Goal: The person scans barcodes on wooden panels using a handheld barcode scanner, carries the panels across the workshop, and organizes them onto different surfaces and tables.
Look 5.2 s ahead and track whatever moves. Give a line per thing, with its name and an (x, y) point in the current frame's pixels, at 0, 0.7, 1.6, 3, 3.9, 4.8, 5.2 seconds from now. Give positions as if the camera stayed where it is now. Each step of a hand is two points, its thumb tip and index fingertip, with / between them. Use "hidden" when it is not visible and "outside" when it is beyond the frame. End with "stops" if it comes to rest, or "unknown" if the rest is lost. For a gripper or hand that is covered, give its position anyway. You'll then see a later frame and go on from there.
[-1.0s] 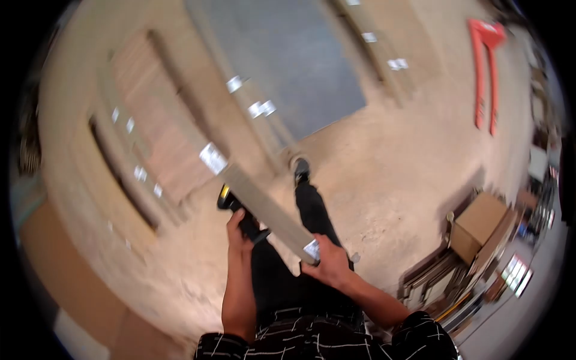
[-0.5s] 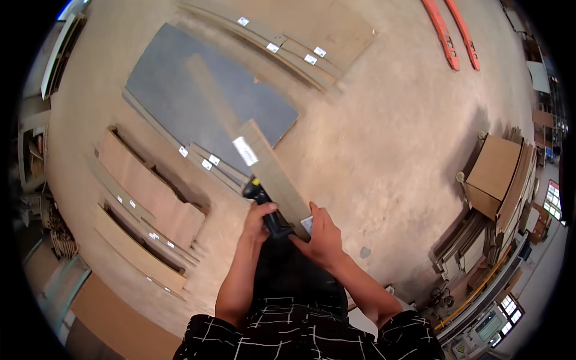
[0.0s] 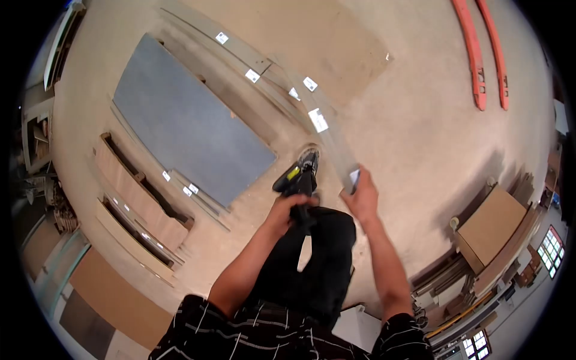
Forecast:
black handheld barcode scanner: (296, 189) (289, 182) (441, 282) (475, 312) (477, 304) stops
narrow grey-brown labelled wooden strips: (319, 119) (295, 69) hidden hidden hidden hidden hidden
long grey wooden panel with white labels: hidden hidden hidden (504, 283) (478, 299) (478, 304) (477, 304)
left hand: (302, 199)/(311, 198) (301, 184)/(300, 186) (437, 289)/(432, 288) (472, 314)/(470, 314) (475, 306)/(473, 305) stops
right hand: (343, 191)/(359, 166) (327, 95)/(324, 79) (399, 290)/(397, 290) (478, 295)/(483, 295) (447, 324)/(454, 321) stops

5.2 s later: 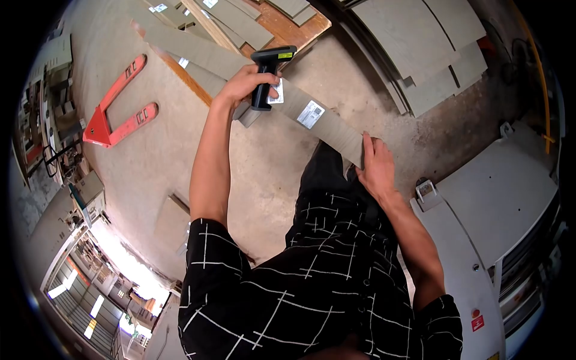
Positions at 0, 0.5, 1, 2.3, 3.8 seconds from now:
black handheld barcode scanner: (267, 71) (267, 70) (261, 84) (237, 81) (518, 88)
long grey wooden panel with white labels: (268, 86) (268, 86) (265, 84) (252, 84) (533, 95)
left hand: (276, 76)/(279, 74) (275, 77)/(278, 77) (270, 98)/(269, 99) (250, 100)/(242, 98) (516, 97)/(514, 97)
right hand: (360, 167)/(366, 133) (360, 167)/(366, 131) (361, 168)/(366, 133) (362, 167)/(369, 132) (536, 195)/(545, 180)

